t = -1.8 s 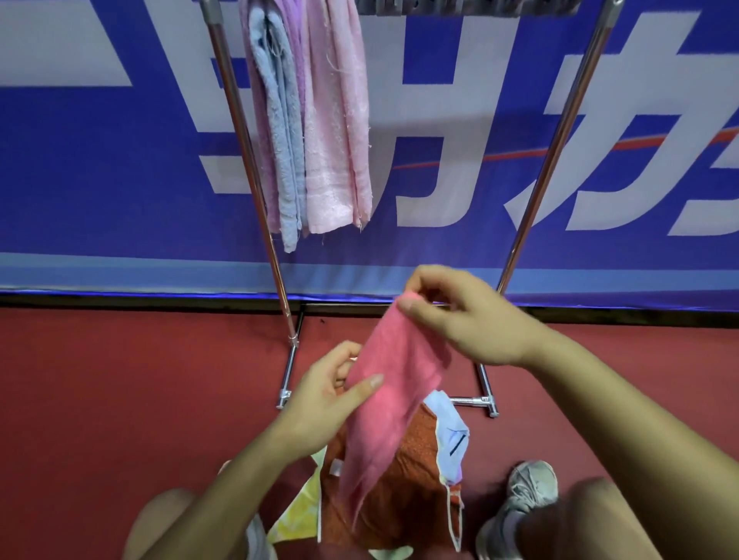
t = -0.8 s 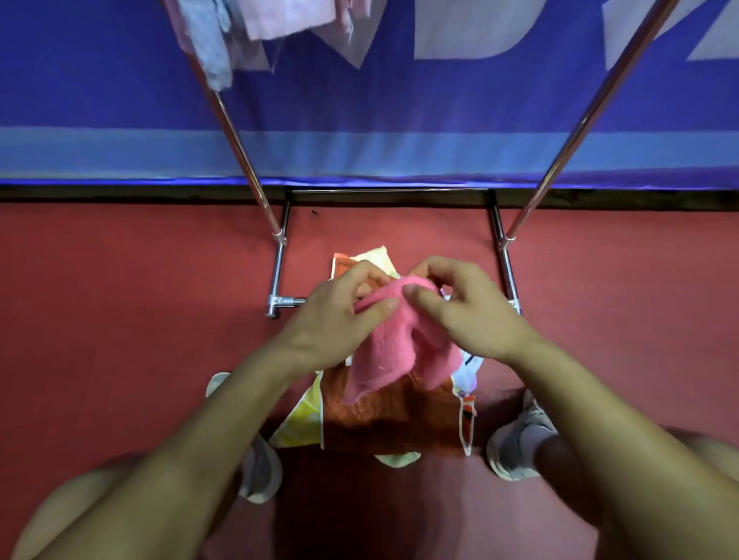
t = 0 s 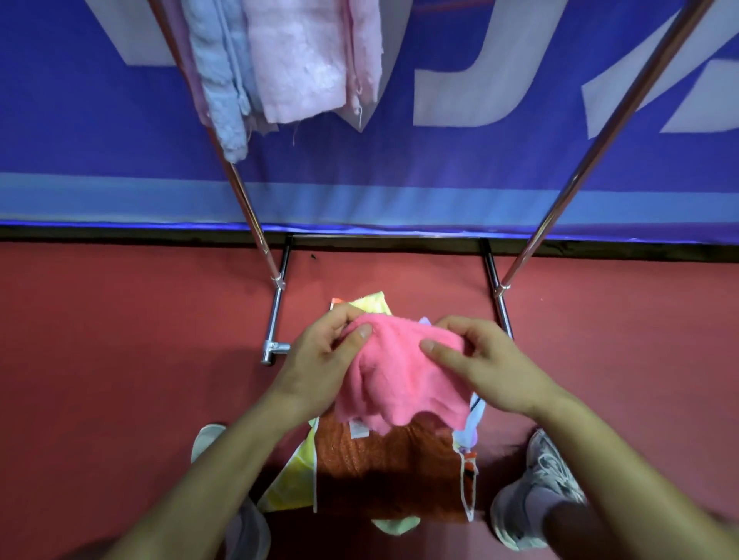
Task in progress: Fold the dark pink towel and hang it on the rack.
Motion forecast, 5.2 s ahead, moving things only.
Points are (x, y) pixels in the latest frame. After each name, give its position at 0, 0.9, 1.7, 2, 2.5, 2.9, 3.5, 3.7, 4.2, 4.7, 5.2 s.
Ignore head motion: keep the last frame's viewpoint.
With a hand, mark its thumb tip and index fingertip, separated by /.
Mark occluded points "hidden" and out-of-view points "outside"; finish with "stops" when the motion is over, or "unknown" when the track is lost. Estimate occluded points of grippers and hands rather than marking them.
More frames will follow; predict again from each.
dark pink towel: (398, 372) hidden (367, 34) outside outside outside outside outside (317, 82) stops

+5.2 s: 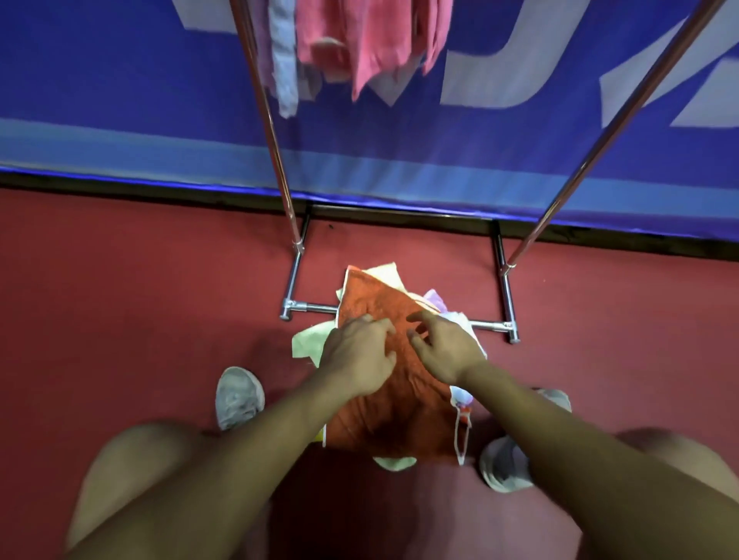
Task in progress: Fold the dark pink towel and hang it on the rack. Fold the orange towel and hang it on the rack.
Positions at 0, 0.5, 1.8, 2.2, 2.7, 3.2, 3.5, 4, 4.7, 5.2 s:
orange towel: (398, 375) (398, 375) (391, 344) (393, 341) (401, 309) (405, 272) (436, 256) (421, 280) (446, 235) (421, 245)
left hand: (397, 347)/(395, 326) (409, 365)/(403, 350) (396, 379)/(397, 366) (405, 380)/(407, 367) (403, 325)/(386, 308) (392, 291)/(407, 274) (407, 311)/(433, 288) (389, 265)/(392, 295) (438, 305)/(437, 306) (391, 274)/(373, 248)
right hand: (409, 333)/(409, 321) (404, 383)/(402, 373) (420, 377)/(416, 376) (427, 368)/(423, 369) (405, 292)/(395, 294) (434, 263)/(424, 281) (422, 279)/(419, 297) (416, 305)/(407, 301) (436, 253)/(420, 281) (430, 280)/(427, 288)

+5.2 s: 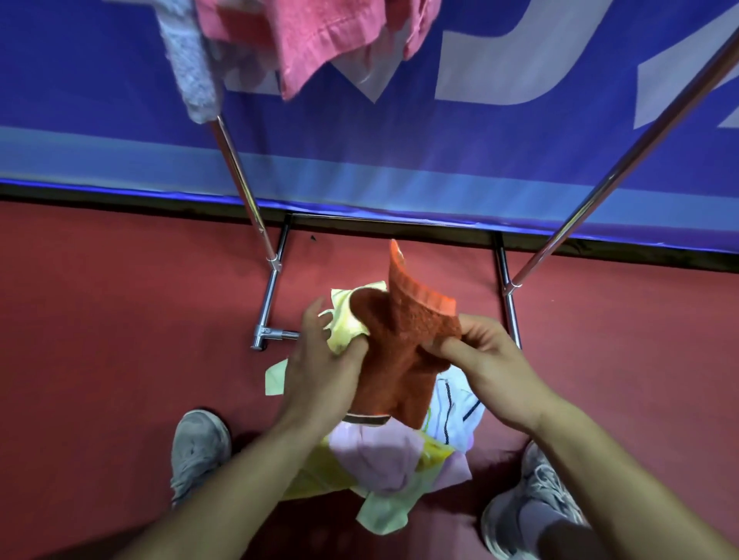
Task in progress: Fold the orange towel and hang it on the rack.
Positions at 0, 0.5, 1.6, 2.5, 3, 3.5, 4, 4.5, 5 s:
orange towel: (398, 352) (401, 373) (378, 358) (380, 363) (388, 357) (385, 349) (395, 342) (402, 352) hidden
left hand: (367, 335)/(346, 294) (398, 328)/(403, 329) (342, 297)/(347, 301) (350, 308)/(378, 311) (369, 315)/(368, 316) (332, 282)/(342, 290) (354, 285)/(352, 285) (337, 260)/(343, 270) unknown
right hand: (419, 343)/(415, 355) (404, 361)/(391, 339) (413, 372)/(417, 363) (404, 356)/(406, 353) (415, 340)/(415, 335) (431, 320)/(447, 321) (460, 287)/(466, 286) (477, 290)/(482, 296) unknown

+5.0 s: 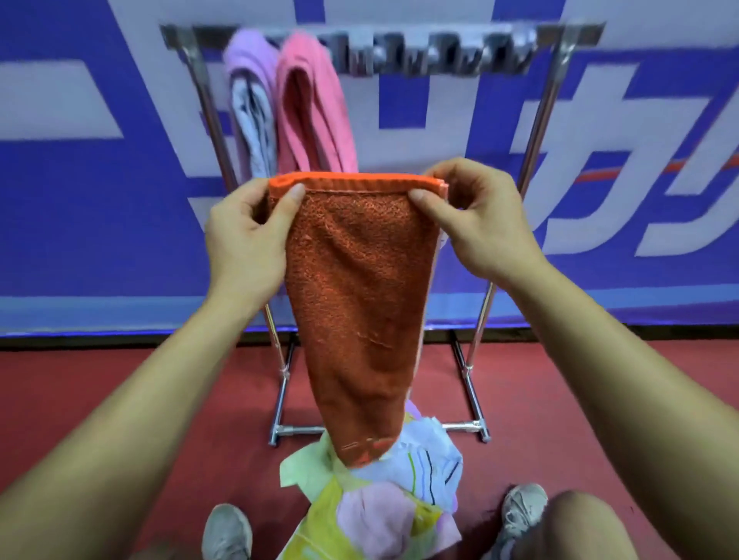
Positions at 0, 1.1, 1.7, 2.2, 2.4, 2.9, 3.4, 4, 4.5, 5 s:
orange towel: (360, 306) (375, 371) (364, 338) (384, 326) (391, 322) (367, 384) (381, 365) (380, 356) (386, 231) (368, 132)
left hand: (296, 186)/(300, 203) (360, 240)/(393, 258) (339, 288)/(321, 242) (375, 355)/(376, 336) (361, 357)/(368, 344) (390, 317)/(397, 316) (355, 336)/(367, 343) (383, 274)/(395, 277) (376, 170)/(387, 164) (343, 2)/outside
right hand: (412, 191)/(417, 195) (376, 234)/(381, 249) (392, 199)/(382, 207) (428, 109)/(417, 107) (492, 123)/(480, 128) (392, 313)/(379, 297) (405, 268)/(399, 280) (397, 305)/(387, 319) (411, 150)/(402, 157) (378, 8)/outside

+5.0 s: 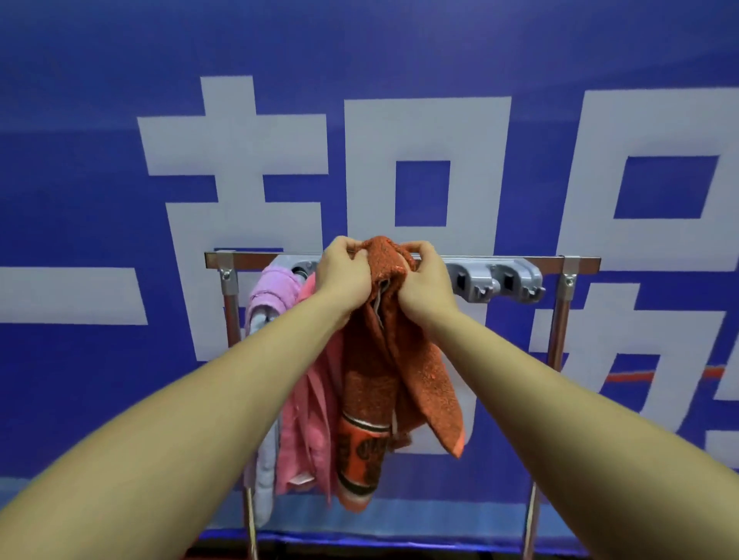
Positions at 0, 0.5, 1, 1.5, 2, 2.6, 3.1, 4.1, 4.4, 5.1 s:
orange towel: (381, 358) (383, 385) (375, 398) (371, 397) (372, 402) (406, 407) (378, 403) (374, 412) (380, 408) (375, 478)
left hand: (362, 251)/(369, 249) (361, 278)/(353, 278) (366, 275)/(373, 271) (372, 291)/(371, 273) (353, 336)/(359, 288) (389, 399)/(402, 356) (380, 320)/(356, 298) (377, 300)/(384, 272) (383, 314)/(389, 278) (372, 432)/(370, 382)
right hand: (393, 259)/(396, 250) (412, 285)/(396, 276) (394, 291)/(385, 281) (394, 271)/(374, 288) (384, 299)/(392, 289) (389, 310)/(392, 299) (399, 341)/(387, 328) (390, 327)/(381, 281) (391, 335)/(393, 294) (404, 404)/(398, 362)

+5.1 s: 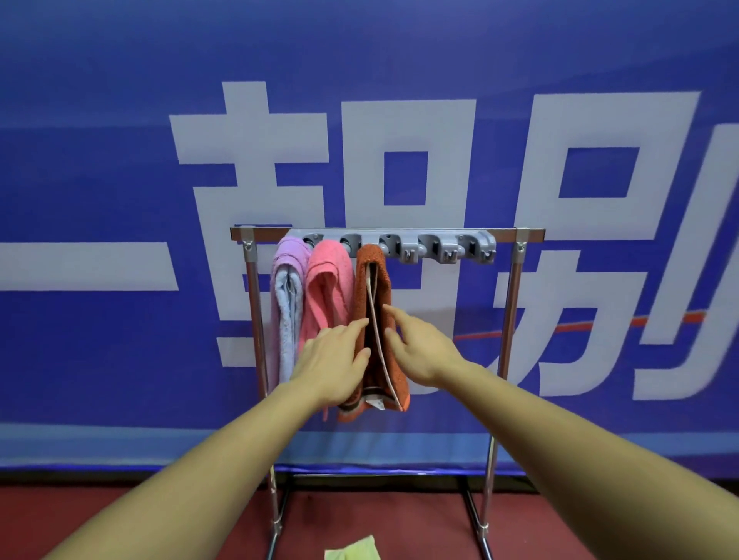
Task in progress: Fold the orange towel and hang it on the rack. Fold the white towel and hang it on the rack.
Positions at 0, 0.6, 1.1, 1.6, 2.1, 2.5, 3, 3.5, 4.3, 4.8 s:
white striped towel: hidden outside outside outside outside outside outside outside outside (344, 557)
left hand: (367, 345)/(365, 315) (352, 508)/(345, 473) outside outside outside outside outside outside (358, 533)/(359, 539) (302, 490)/(308, 495)
right hand: (388, 326)/(385, 301) (367, 491)/(369, 461) outside outside outside outside outside (359, 556)/(366, 549) outside outside

